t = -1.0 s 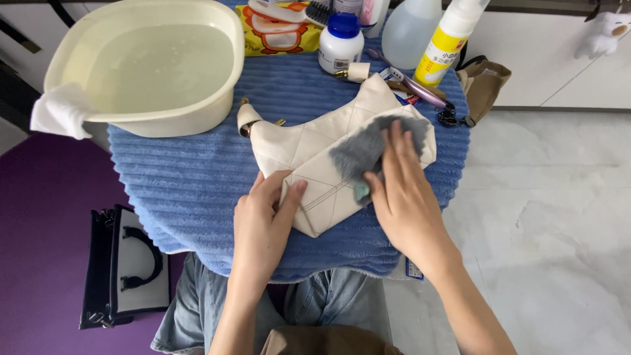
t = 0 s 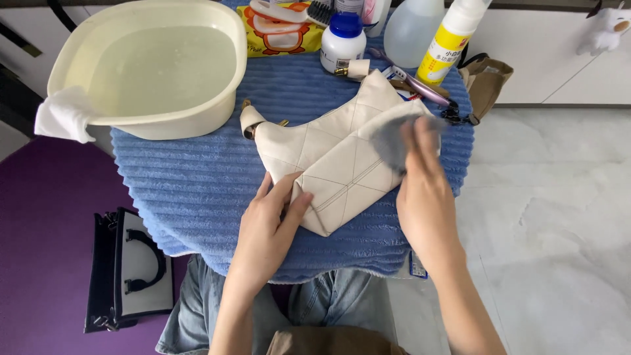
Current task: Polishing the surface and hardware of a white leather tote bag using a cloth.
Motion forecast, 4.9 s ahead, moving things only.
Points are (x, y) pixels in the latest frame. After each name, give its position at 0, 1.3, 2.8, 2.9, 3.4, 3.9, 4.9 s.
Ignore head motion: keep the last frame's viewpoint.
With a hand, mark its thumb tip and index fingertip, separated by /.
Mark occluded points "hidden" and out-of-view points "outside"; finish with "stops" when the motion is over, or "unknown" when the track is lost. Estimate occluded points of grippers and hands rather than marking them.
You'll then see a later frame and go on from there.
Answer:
white quilted leather bag: (337, 158) (335, 158) (345, 164) (348, 163) (363, 167) (335, 199) (321, 188)
gray-green polishing cloth: (404, 141) (405, 136) (463, 132) (475, 142) (486, 138) (377, 270) (415, 260)
left hand: (307, 194)/(312, 181) (306, 200)/(322, 180) (293, 210)/(314, 182) (293, 211)/(317, 188) (287, 177)/(254, 144) (281, 123)/(293, 127) (379, 261)/(381, 249)
right hand: (414, 174)/(406, 125) (386, 153)/(417, 114) (475, 126)/(459, 131) (492, 142)/(489, 175) (504, 130)/(490, 99) (398, 303)/(378, 259) (432, 289)/(448, 243)

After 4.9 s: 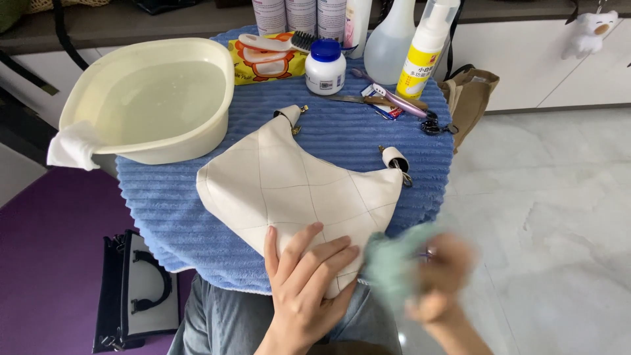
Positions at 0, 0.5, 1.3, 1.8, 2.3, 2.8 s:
white quilted leather bag: (296, 197) (288, 200) (286, 203) (291, 200) (286, 207) (297, 208)
gray-green polishing cloth: (397, 264) (368, 197) (390, 189) (317, 252) (368, 183) (416, 193)
left hand: (353, 264)/(353, 252) (324, 276)/(346, 269) (323, 283)/(343, 270) (323, 294)/(328, 287) (317, 283)/(343, 276) (210, 188)/(203, 200)
right hand: (415, 292)/(429, 246) (384, 210)/(366, 190) (374, 232)/(351, 197) (303, 316)/(283, 279) (372, 240)/(363, 197) (437, 187)/(429, 174)

